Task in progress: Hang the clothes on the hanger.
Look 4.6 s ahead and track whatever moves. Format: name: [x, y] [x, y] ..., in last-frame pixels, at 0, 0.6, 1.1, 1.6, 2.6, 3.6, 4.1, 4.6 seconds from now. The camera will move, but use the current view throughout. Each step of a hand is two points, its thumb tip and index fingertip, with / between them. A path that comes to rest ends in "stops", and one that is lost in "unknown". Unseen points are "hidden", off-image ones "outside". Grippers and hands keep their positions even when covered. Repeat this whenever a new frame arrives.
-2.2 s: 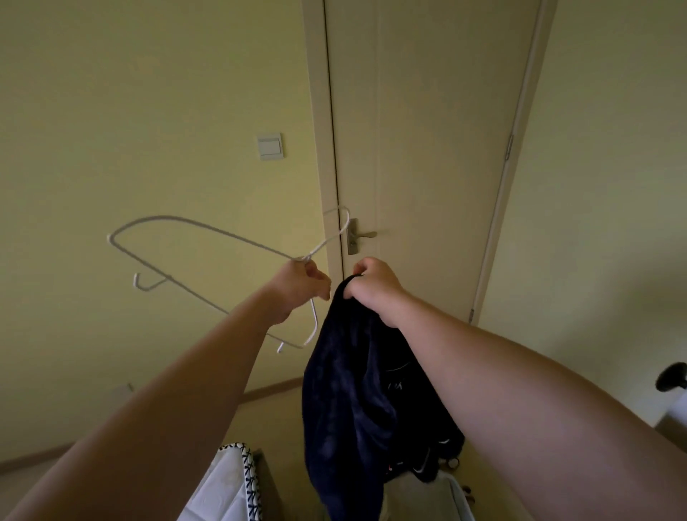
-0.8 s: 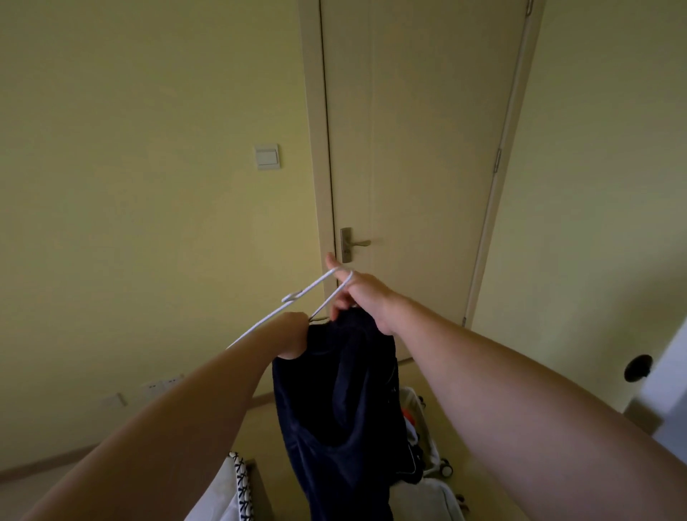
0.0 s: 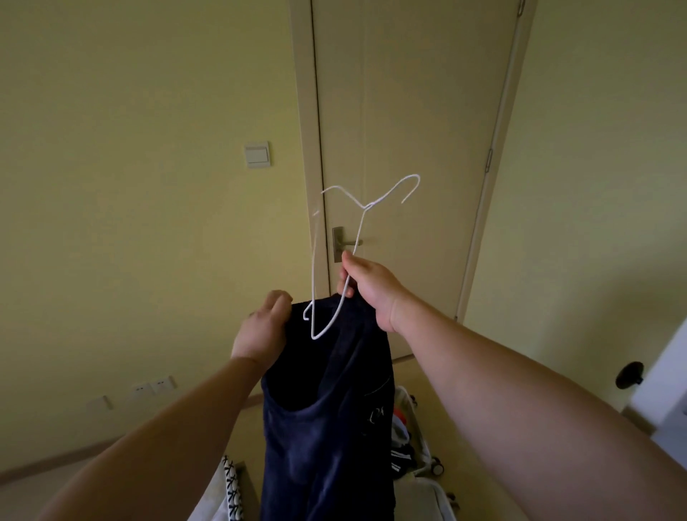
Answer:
navy long-sleeved top: [331, 419] [327, 396] [322, 402] [337, 424] [338, 397] [315, 398] [318, 392] [332, 403]
white wire hanger: [338, 247] [304, 231] [307, 269] [324, 268] [354, 310] [325, 296] [321, 294] [311, 292]
left hand: [285, 320]/[287, 310] [238, 291]/[268, 293] [267, 281]/[299, 271] [302, 278]/[297, 293] [239, 311]/[260, 309] [271, 277]/[280, 278] [270, 278]/[272, 281] [256, 302]/[274, 285]
right hand: [344, 253]/[344, 280] [342, 284]/[349, 307] [363, 316]/[355, 312] [365, 323]/[356, 320] [392, 285]/[402, 295] [358, 289]/[380, 277] [350, 278]/[363, 292] [349, 270]/[347, 269]

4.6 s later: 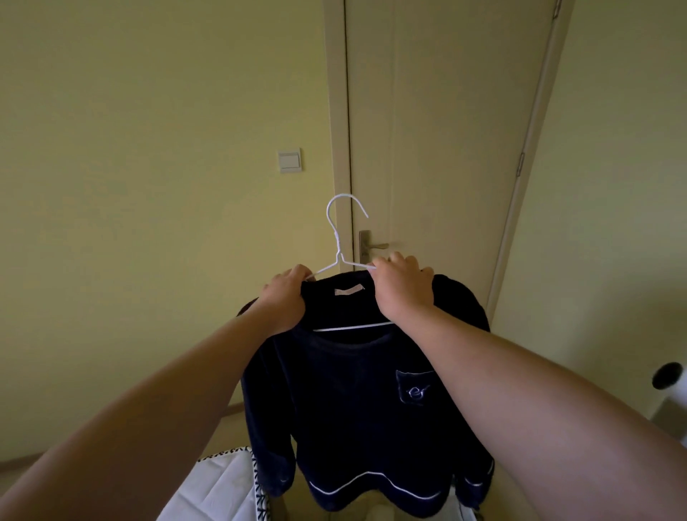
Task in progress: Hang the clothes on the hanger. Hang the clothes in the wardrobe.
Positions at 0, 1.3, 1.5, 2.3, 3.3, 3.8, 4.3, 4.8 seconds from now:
navy long-sleeved top: [363, 397] outside hidden hidden hidden hidden hidden hidden
white wire hanger: [343, 290] [329, 417] outside hidden hidden hidden hidden hidden
left hand: [292, 298]/[309, 283] [228, 354]/[284, 316] [327, 412]/[400, 420] unknown
right hand: [380, 270]/[378, 269] [427, 390]/[408, 356] [612, 479]/[605, 464] unknown

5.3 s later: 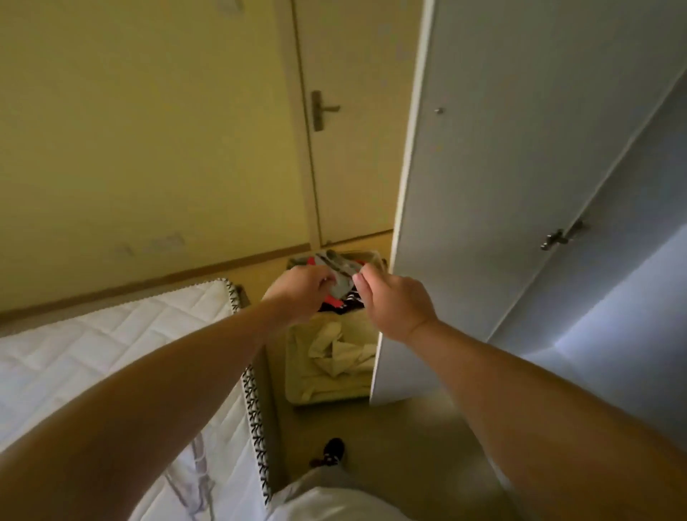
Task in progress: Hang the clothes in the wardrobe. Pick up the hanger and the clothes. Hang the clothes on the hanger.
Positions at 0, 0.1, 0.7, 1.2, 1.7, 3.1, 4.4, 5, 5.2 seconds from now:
white wire hanger: hidden hidden [174, 367] [185, 386] [185, 383] [224, 354] [314, 335] [285, 254] [278, 230]
white T-shirt: [341, 352] [341, 352] [341, 352] [341, 352] [341, 352] [341, 352] [347, 344] [322, 283] [311, 247]
left hand: [330, 279]/[333, 285] [286, 291]/[289, 298] [182, 387]/[171, 393] [163, 411]/[159, 416] [155, 404]/[156, 406] [218, 370]/[222, 372] [309, 347]/[314, 346] [289, 278]/[282, 277] [284, 254]/[274, 252]
right hand: [360, 273]/[370, 286] [320, 277]/[332, 288] [212, 340]/[207, 346] [198, 386]/[202, 386] [199, 381]/[209, 374] [255, 349]/[252, 348] [349, 356]/[349, 354] [326, 261]/[331, 256] [318, 207]/[324, 203]

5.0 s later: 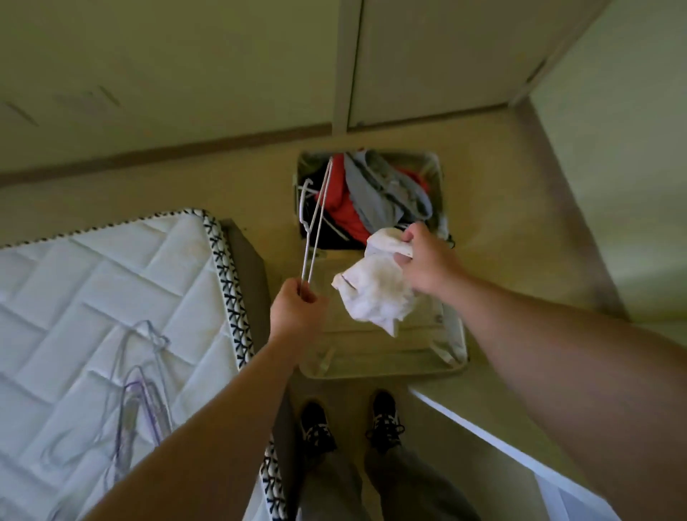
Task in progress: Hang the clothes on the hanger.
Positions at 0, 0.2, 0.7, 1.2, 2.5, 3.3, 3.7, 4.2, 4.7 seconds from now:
white wire hanger: [315, 242] [310, 219] [361, 18] hidden hidden hidden hidden hidden hidden
white T-shirt: [378, 285] [389, 258] [438, 152] [490, 253] [583, 30] [410, 252] [393, 129] [467, 381] [465, 328]
left hand: [323, 298]/[311, 300] [329, 295]/[304, 288] [410, 227]/[346, 172] unknown
right hand: [397, 254]/[405, 242] [437, 163]/[453, 150] unknown

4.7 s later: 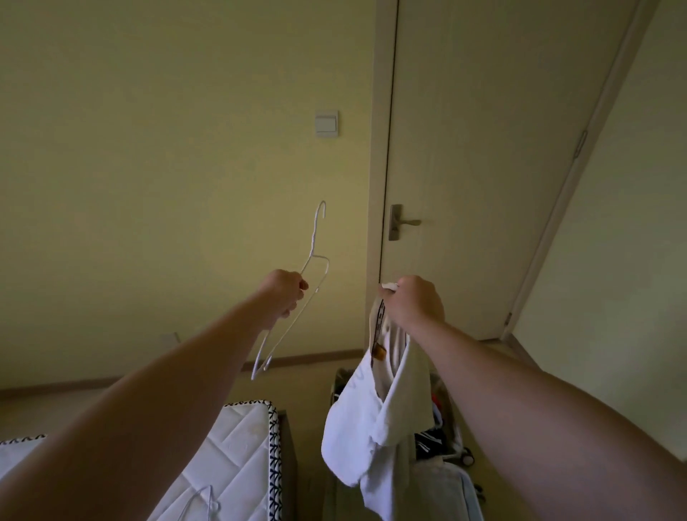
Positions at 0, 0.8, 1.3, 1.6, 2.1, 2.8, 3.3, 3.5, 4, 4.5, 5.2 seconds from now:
white wire hanger: [301, 295] [265, 264] [282, 257] [280, 256] [289, 252] [287, 267] [302, 262] [309, 263] [323, 274] [335, 292] [355, 258]
white T-shirt: [378, 408] [384, 404] [378, 405] [375, 401] [392, 398] [389, 409] [419, 403] [412, 400] [373, 409] [371, 402] [385, 384]
left hand: [295, 283]/[305, 290] [304, 251]/[315, 259] [321, 253]/[332, 262] [319, 249]/[331, 258] [327, 248]/[338, 259] [280, 248]/[278, 254] [312, 222]/[292, 237] [320, 225]/[301, 239] [336, 229]/[315, 242] [345, 245]/[333, 249] [338, 319]/[330, 318]
right hand: [381, 284]/[393, 299] [386, 271]/[395, 291] [371, 280]/[377, 284] [382, 276]/[387, 275] [377, 280]/[378, 283] [409, 285]/[409, 284] [400, 288]/[400, 293] [397, 288]/[398, 297] [386, 294]/[389, 311] [369, 266]/[362, 283] [403, 234]/[389, 249]

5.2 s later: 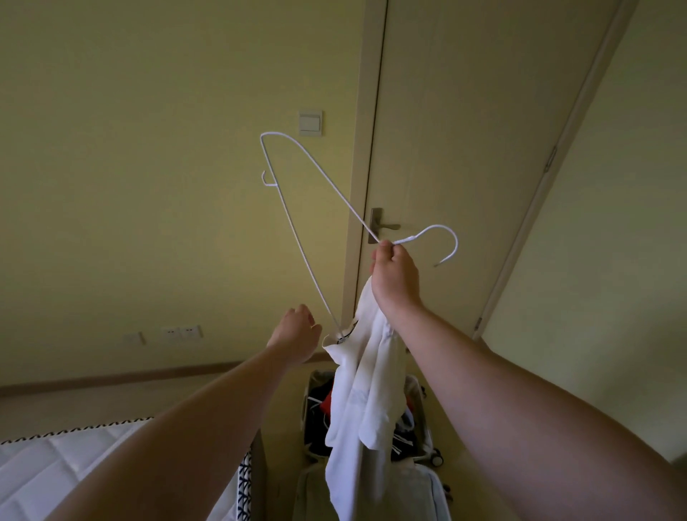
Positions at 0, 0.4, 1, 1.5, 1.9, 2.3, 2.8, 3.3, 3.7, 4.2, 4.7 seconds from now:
white wire hanger: [338, 263] [362, 251] [364, 281] [368, 289] [345, 275] [331, 265] [317, 264] [327, 280] [322, 284] [308, 289] [304, 342]
white T-shirt: [365, 392] [362, 396] [358, 367] [341, 373] [338, 383] [327, 369] [319, 356] [335, 379] [325, 390] [293, 385] [309, 503]
left hand: [317, 324]/[309, 322] [320, 346]/[327, 349] [282, 289]/[294, 273] [264, 261]/[282, 266] [291, 255]/[286, 262] [269, 244]/[267, 254] [258, 241]/[254, 253] [291, 264]/[280, 272] [281, 275]/[275, 286] [303, 253]/[295, 267] [289, 273]/[284, 280]
right hand: [387, 240]/[373, 255] [406, 236]/[389, 250] [406, 267]/[399, 294] [389, 277]/[395, 301] [363, 281]/[386, 273] [389, 306]/[409, 294] [416, 311]/[411, 292] [359, 264]/[358, 265] [357, 264]/[382, 293] [350, 282]/[349, 282] [371, 339]/[373, 341]

